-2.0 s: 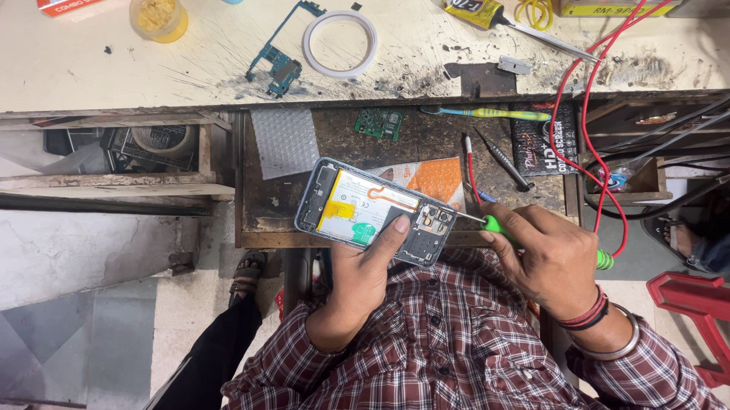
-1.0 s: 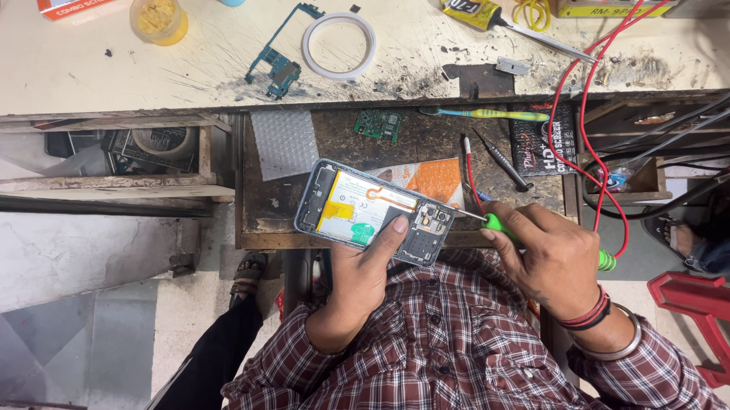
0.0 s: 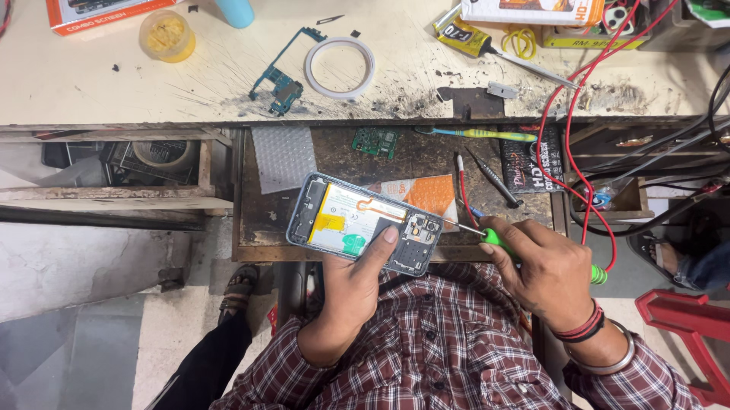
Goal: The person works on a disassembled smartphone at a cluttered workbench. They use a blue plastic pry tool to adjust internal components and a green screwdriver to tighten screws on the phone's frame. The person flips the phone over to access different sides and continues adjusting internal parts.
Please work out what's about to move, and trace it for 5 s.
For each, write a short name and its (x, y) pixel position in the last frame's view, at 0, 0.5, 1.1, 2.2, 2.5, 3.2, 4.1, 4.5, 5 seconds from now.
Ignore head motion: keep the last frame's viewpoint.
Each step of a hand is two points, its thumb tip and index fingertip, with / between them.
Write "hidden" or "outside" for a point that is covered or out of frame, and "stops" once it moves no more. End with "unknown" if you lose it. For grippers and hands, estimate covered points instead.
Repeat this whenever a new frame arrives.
opened smartphone with exposed battery: (364, 225) (372, 227) (374, 229) (377, 231) (379, 232) (388, 237) (394, 240) stops
left hand: (390, 235)/(390, 217) (397, 238)/(397, 220) (398, 240)/(401, 222) (401, 242)/(406, 227) (403, 244)/(407, 228) (412, 250)/(417, 235) (418, 253)/(423, 240) (418, 254)/(417, 224) (421, 253)/(417, 218)

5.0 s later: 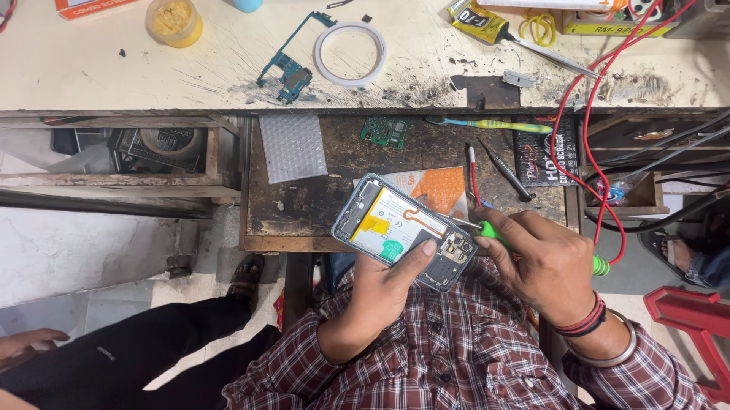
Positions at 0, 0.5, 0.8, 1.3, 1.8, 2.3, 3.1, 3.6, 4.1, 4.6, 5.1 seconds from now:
opened smartphone with exposed battery: (405, 232) (407, 233) (408, 232) (412, 230) (415, 228) (424, 231) (431, 236) (431, 238) (431, 241) (433, 252) (420, 277)
green-handled corded screwdriver tool: (522, 243) (521, 241) (520, 241) (517, 234) (513, 227) (519, 229) (517, 228) (513, 227) (512, 229) (524, 225) (548, 224)
left hand: (429, 246)/(425, 210) (431, 246)/(426, 210) (430, 246)/(427, 213) (436, 241)/(436, 217) (436, 238)/(435, 215) (447, 248)/(448, 223) (453, 252)/(455, 226) (452, 255)/(454, 232) (453, 259)/(455, 238) (451, 270)/(453, 246) (426, 295)/(440, 277)
right hand: (477, 240)/(485, 212) (476, 238)/(485, 211) (475, 237)/(483, 209) (474, 233)/(479, 205) (472, 225)/(477, 198) (478, 226)/(481, 202) (477, 224)/(479, 198) (475, 225)/(479, 198) (472, 224)/(478, 196) (482, 221)/(486, 193) (501, 230)/(507, 198)

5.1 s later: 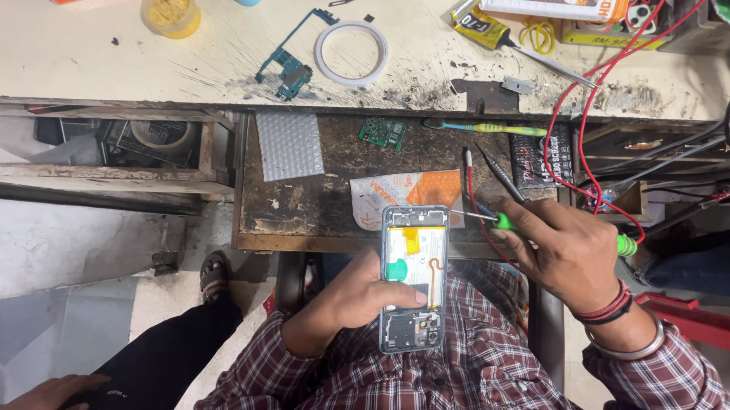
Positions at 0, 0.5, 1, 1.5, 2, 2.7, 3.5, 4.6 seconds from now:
green-handled corded screwdriver tool: (541, 229) (538, 233) (538, 232) (529, 233) (528, 233) (525, 236) (523, 236) (519, 237)
right hand: (495, 234)/(501, 203) (492, 237)/(497, 207) (492, 237)/(496, 203) (485, 240)/(487, 208) (484, 240)/(488, 211) (481, 243)/(479, 209) stops

